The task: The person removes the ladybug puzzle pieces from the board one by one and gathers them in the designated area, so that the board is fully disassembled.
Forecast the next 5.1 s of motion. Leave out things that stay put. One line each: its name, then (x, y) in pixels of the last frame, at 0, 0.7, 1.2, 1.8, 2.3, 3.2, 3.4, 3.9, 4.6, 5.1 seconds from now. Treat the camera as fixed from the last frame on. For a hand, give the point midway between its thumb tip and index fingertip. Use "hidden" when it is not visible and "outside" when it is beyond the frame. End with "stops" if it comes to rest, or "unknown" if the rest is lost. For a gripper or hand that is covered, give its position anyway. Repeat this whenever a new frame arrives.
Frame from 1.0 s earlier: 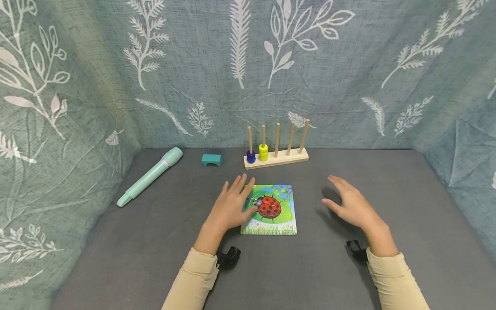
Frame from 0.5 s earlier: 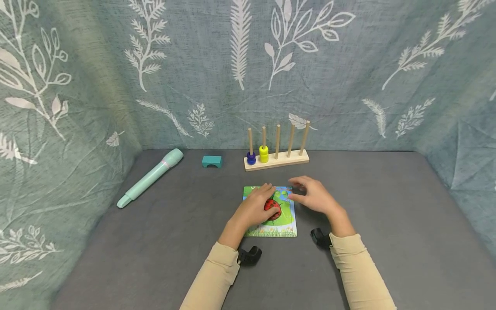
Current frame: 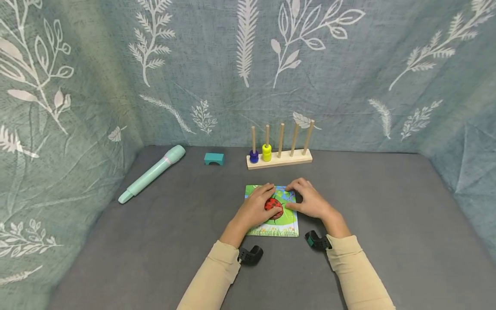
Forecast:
blue and green corner puzzle piece: (285, 195) (285, 195) (284, 196) (286, 194) (292, 190) (367, 191) (377, 193) stops
right hand: (274, 197) (275, 195) (277, 194) (276, 191) (283, 186) (357, 188) (367, 189) (371, 191) (374, 187) (337, 182)

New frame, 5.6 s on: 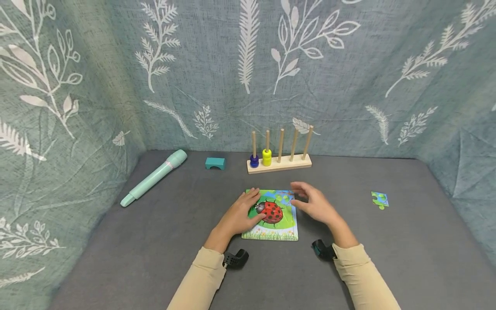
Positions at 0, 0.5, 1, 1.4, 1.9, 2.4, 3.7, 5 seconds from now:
blue, green and red edge puzzle piece: (270, 198) (270, 198) (270, 198) (270, 198) (270, 197) (272, 197) (349, 192) (349, 194)
right hand: (281, 191) (263, 195) (260, 199) (261, 199) (261, 197) (264, 197) (340, 192) (323, 188)

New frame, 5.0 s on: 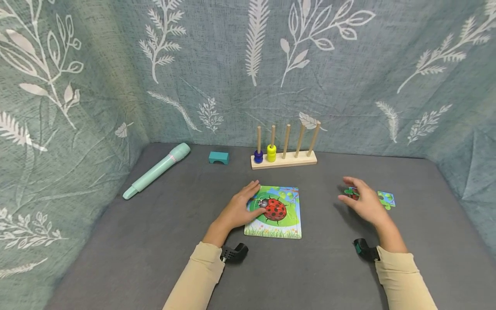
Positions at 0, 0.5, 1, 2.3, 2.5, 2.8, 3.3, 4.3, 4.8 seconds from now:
green corner puzzle piece with ladybug eye: (261, 195) (261, 195) (261, 195) (260, 195) (260, 194) (263, 192) (290, 190) (331, 188) (330, 189)
right hand: (328, 186) (281, 188) (254, 195) (252, 192) (253, 192) (256, 189) (280, 187) (323, 186) (323, 185)

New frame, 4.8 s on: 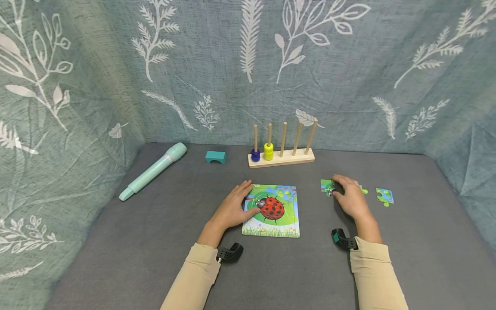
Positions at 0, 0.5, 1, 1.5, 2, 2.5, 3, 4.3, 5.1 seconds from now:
red and light green edge puzzle piece: (284, 210) (284, 210) (284, 210) (284, 210) (286, 208) (286, 208) (285, 207) (365, 208) (387, 215)
left hand: (248, 195) (257, 201) (265, 213) stops
right hand: (321, 182) (302, 187) (281, 206) (277, 207) (278, 207) (278, 207) (278, 206) (355, 206) (376, 213)

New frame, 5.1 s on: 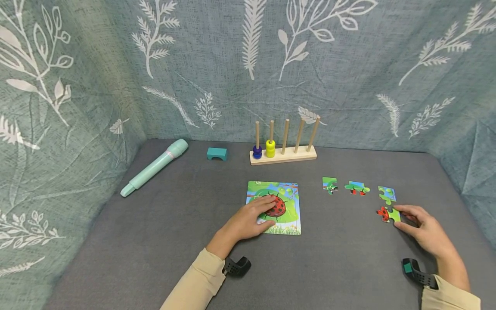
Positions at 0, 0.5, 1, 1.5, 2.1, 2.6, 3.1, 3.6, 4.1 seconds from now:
red black-spotted puzzle piece: hidden hidden (273, 206) (273, 206) (273, 206) (273, 206) (273, 205) (274, 202) (286, 196)
right hand: (379, 212) (380, 210) (365, 201) (317, 199) (270, 200) (264, 206) (265, 206) (267, 201) (279, 196)

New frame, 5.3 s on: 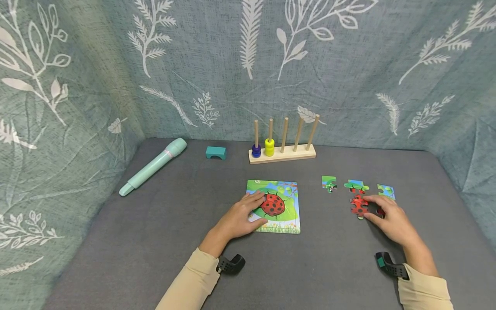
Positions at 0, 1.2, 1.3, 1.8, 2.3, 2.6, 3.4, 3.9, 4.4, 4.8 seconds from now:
left hand: (256, 207) (250, 205) (247, 204) stops
right hand: (350, 204) (315, 201) (306, 201) (259, 202) (251, 203) (251, 204) (251, 203) (251, 202) (252, 201) (257, 196)

